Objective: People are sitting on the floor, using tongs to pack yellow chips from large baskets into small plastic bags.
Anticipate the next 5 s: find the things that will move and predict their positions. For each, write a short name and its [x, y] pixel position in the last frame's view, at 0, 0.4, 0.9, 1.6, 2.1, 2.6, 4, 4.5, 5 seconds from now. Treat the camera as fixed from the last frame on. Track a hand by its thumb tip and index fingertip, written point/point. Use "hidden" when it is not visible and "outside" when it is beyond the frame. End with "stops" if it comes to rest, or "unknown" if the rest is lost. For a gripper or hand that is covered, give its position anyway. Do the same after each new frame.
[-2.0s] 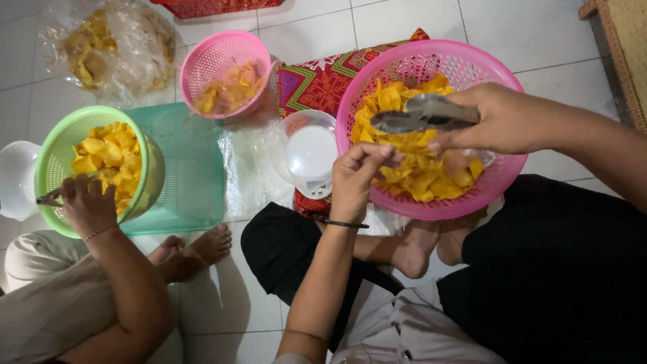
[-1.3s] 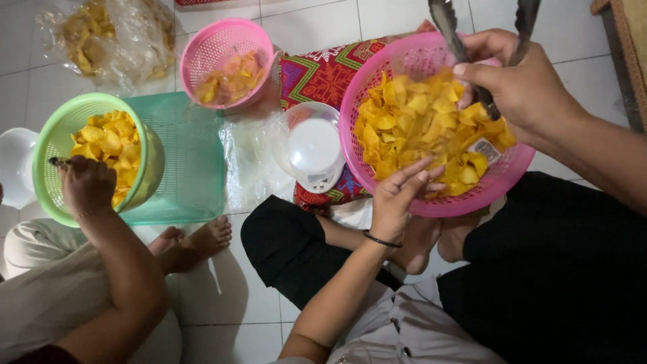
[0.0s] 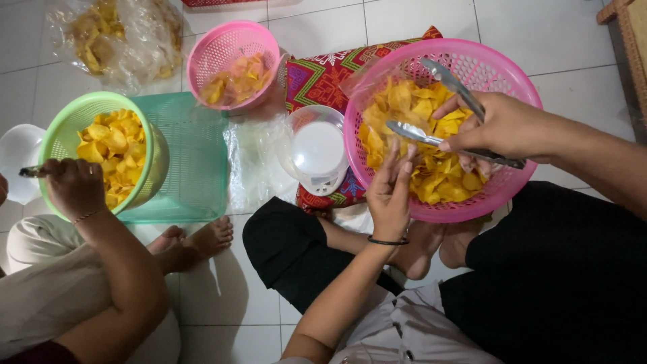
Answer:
metal tongs: [460, 123] [447, 106] [439, 129] [432, 129] [422, 116] [424, 133] [423, 139] [491, 130] [483, 119]
small clear plastic bag: [394, 106] [391, 124] [398, 151] [406, 160] [400, 149] [380, 144] [413, 158] [409, 158] [344, 117]
left hand: [408, 167]/[396, 141] [431, 183]/[421, 150] [367, 149]/[366, 130] [390, 148]/[398, 128] [412, 156]/[406, 141] [368, 145]/[366, 126] [410, 179]/[382, 126] [385, 163]/[381, 140] [371, 137]/[363, 118]
right hand: [449, 144]/[441, 116] [449, 134]/[440, 125] [452, 134]/[435, 92] [456, 127]/[426, 105] [450, 114]/[425, 81] [433, 147]/[421, 107] [453, 148]/[426, 114] [516, 151]/[499, 103] [500, 132]/[512, 108]

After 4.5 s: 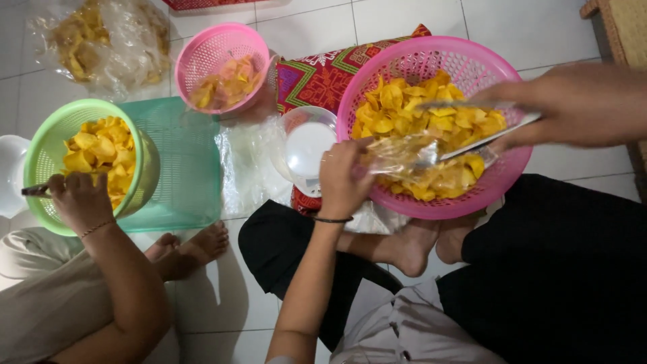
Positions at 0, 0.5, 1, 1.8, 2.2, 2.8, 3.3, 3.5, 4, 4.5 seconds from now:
metal tongs: [480, 126] [472, 115] [453, 120] [446, 124] [454, 101] [469, 116] [482, 97] [478, 92] [463, 89] [487, 63]
small clear plastic bag: [399, 157] [333, 119] [372, 119] [364, 123] [366, 124] [372, 126] [379, 121] [381, 121] [381, 122] [394, 120]
large yellow chip: hidden hidden hidden hidden hidden hidden hidden hidden [439, 80] [429, 60]
left hand: [377, 163]/[371, 140] [361, 137]/[352, 119] [373, 132]/[362, 122] [373, 135]/[361, 129] [373, 138]/[366, 129] [375, 139]/[368, 131] [376, 140]/[368, 132] [376, 140]/[368, 133] [378, 140]/[370, 130] [380, 144]/[372, 131]
right hand: [505, 146]/[486, 99] [490, 127]/[500, 103] [460, 144]/[466, 109] [453, 142]/[447, 114] [453, 132]/[480, 87] [474, 146]/[504, 100] [499, 106]/[514, 92] [493, 113]/[509, 82] [480, 100]/[493, 78] [510, 89]/[485, 55]

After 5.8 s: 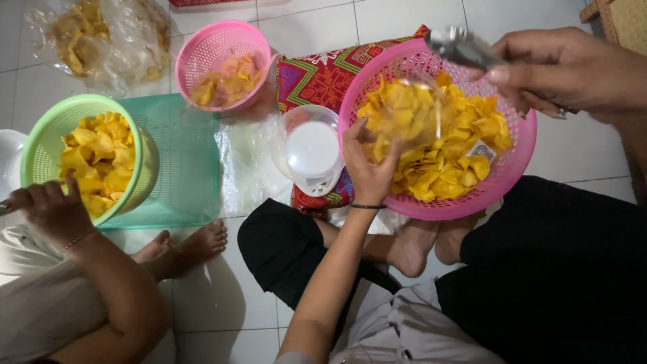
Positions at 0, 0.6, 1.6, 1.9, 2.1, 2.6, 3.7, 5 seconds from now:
metal tongs: [485, 61] [447, 80] [427, 78] [417, 96] [420, 76] [442, 73] [433, 151] [468, 117]
small clear plastic bag: [406, 116] [408, 124] [397, 133] [397, 138] [411, 129] [419, 126] [353, 104] [370, 111]
left hand: [398, 139]/[366, 119] [419, 151]/[366, 111] [419, 158]/[359, 116] [415, 156]/[376, 120] [400, 149]/[399, 140] [403, 149]/[383, 127] [374, 137]/[367, 141] [378, 147]/[372, 146]
right hand: [498, 70]/[484, 79] [459, 109]/[469, 105] [439, 110]/[451, 122] [429, 128]/[429, 125] [434, 111]/[440, 115] [461, 97]/[462, 87] [431, 169]/[447, 132] [459, 140]/[504, 107]

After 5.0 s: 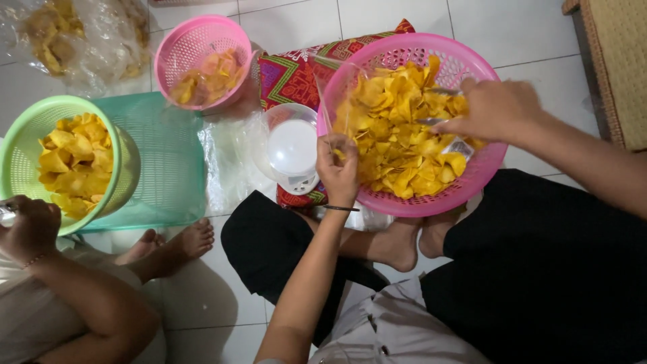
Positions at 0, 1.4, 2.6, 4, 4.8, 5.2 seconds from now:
metal tongs: [443, 109] [462, 29] [464, 44] [437, 106] [400, 121] [416, 105]
small clear plastic bag: [342, 106] [373, 101] [383, 103] [360, 95] [366, 95] [370, 97]
bunch of yellow chips: hidden [420, 17] [416, 46] hidden hidden hidden
left hand: [352, 143]/[346, 141] [366, 138]/[351, 136] [371, 141]/[355, 136] [362, 140]/[348, 138] stops
right hand: [435, 133]/[478, 99] [470, 51]/[479, 66] [469, 67]/[485, 83] [432, 130]/[458, 94] [407, 140]/[413, 111] [422, 115]/[437, 104]

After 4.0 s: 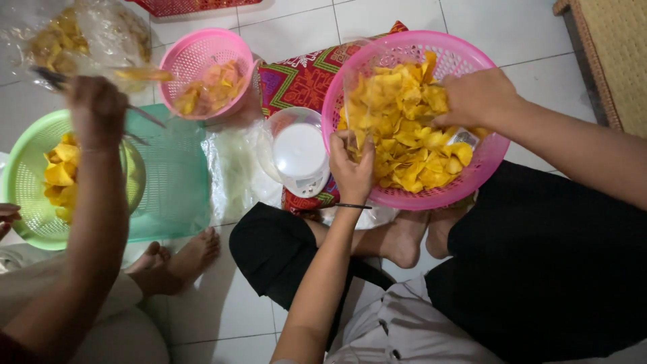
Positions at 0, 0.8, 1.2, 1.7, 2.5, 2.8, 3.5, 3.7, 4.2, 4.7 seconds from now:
metal tongs: [440, 106] [404, 121] [420, 105] [402, 97] [455, 36] [485, 28] [466, 41] [509, 4] [410, 173] [405, 151]
small clear plastic bag: [366, 96] [371, 95] [376, 97] [376, 96] [386, 98] [386, 95] [393, 101] [361, 110] [334, 107] [349, 107]
yellow chip: hidden hidden hidden hidden [412, 38] [434, 35] [373, 133] [352, 145] [343, 148] hidden
right hand: [436, 129]/[459, 93] [411, 140]/[416, 111] [426, 115]/[440, 103] [404, 113]/[422, 70] [468, 51]/[465, 29] [504, 52]/[494, 33] [473, 62]/[465, 42] [502, 25]/[505, 22] [417, 182]/[422, 146] [410, 164]/[413, 139]

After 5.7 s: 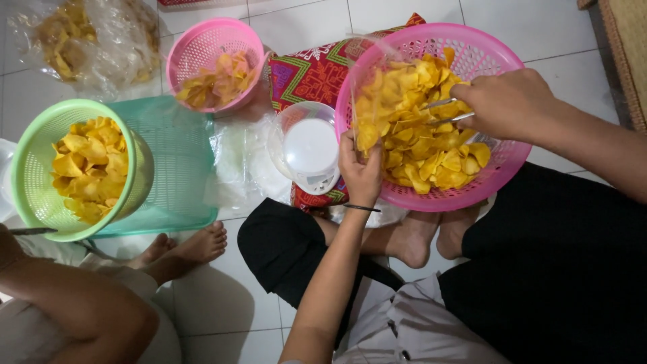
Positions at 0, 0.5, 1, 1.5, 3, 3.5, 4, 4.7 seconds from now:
metal tongs: [447, 111] [480, 75] [516, 33] [471, 66] [466, 98] [475, 84] [460, 79] [443, 83]
small clear plastic bag: [376, 96] [384, 92] [388, 97] [391, 98] [377, 94] [376, 93] [365, 100] [369, 99]
yellow chip: hidden [421, 80] [416, 38] hidden hidden hidden hidden hidden
left hand: [376, 146]/[366, 133] [377, 147]/[365, 130] [382, 142]/[360, 127] [384, 143]/[362, 125] [376, 142]/[353, 128] stops
right hand: [468, 125]/[471, 100] [488, 90]/[503, 67] [510, 56]/[510, 17] [487, 74]/[499, 50] [462, 121]/[494, 100] [485, 97]/[494, 80] [463, 95]/[482, 82] [439, 106]/[469, 77]

